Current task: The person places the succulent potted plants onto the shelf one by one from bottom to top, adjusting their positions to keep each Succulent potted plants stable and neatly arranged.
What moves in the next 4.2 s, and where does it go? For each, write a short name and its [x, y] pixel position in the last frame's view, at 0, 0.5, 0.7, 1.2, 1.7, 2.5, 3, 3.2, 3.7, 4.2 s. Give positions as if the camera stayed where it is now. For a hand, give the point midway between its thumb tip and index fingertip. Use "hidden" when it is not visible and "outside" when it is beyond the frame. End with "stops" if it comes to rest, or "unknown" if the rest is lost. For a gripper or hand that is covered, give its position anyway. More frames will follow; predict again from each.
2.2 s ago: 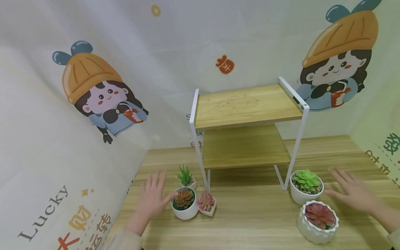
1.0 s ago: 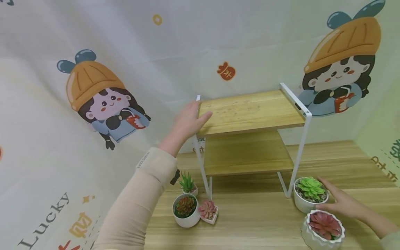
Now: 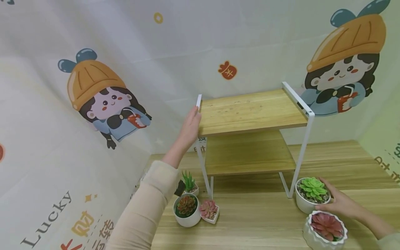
green succulent in round white pot: [312, 195] [312, 195] [312, 195] [313, 195] [313, 195] [313, 195] [316, 193] [317, 191] [322, 184] [321, 183]
right hand: [304, 186] [305, 187] [305, 187] [304, 188] [303, 188] [302, 188] [305, 186] [307, 184] [314, 176] [312, 171]

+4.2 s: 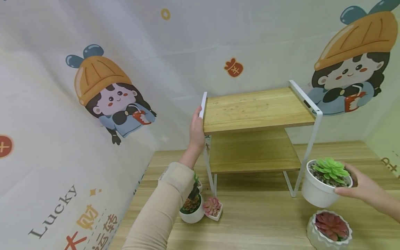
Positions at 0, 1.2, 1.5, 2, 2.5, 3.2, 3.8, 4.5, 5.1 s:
green succulent in round white pot: [326, 182] [254, 158] [240, 153] [230, 152] [223, 152] stops
right hand: [317, 170] [249, 149] [235, 145] [224, 143] [219, 144] [218, 145] [218, 145] [257, 151] [313, 187]

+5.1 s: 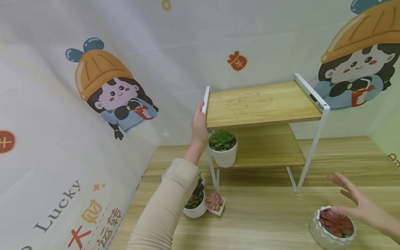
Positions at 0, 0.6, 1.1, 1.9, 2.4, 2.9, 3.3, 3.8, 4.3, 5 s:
dark red succulent in ribbed white pot: [333, 227] [333, 227] [333, 228] [332, 228] [331, 227] [324, 227] [309, 216] [298, 189] [279, 162] [258, 148]
right hand: [317, 183] [319, 209] [320, 210] [319, 218] [315, 217] [311, 217] [297, 206] [290, 181] [270, 154] [251, 139]

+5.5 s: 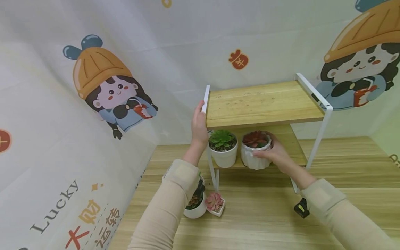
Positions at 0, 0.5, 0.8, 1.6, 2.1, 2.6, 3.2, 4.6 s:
pink succulent in small square pot: [215, 204] [215, 204] [215, 204] [215, 204] [215, 204] [215, 203] [216, 204] [229, 208]
right hand: [249, 139] [248, 140] [248, 138] [255, 137] [234, 178] [210, 195] [210, 199] [223, 203]

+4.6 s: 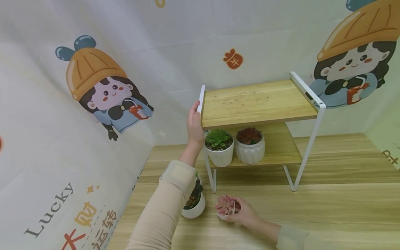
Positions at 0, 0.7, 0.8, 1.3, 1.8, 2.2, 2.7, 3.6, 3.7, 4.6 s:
pink succulent in small square pot: [227, 208] [268, 184] [274, 180] [292, 162] [285, 153] [282, 148] stops
right hand: [220, 202] [260, 180] [266, 175] [283, 158] [277, 150] [275, 143] [277, 143] [277, 142] [277, 143] [255, 186]

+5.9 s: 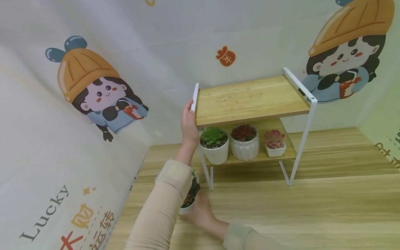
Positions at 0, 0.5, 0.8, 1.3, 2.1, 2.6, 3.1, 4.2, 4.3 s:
orange-brown succulent in round white pot: [189, 201] [188, 202] [188, 202] [188, 203] [189, 207] [198, 217] [219, 194] [215, 115] [214, 112]
right hand: [184, 194] [180, 191] [181, 191] [181, 191] [183, 194] [194, 205] [215, 181] [213, 105] [212, 103]

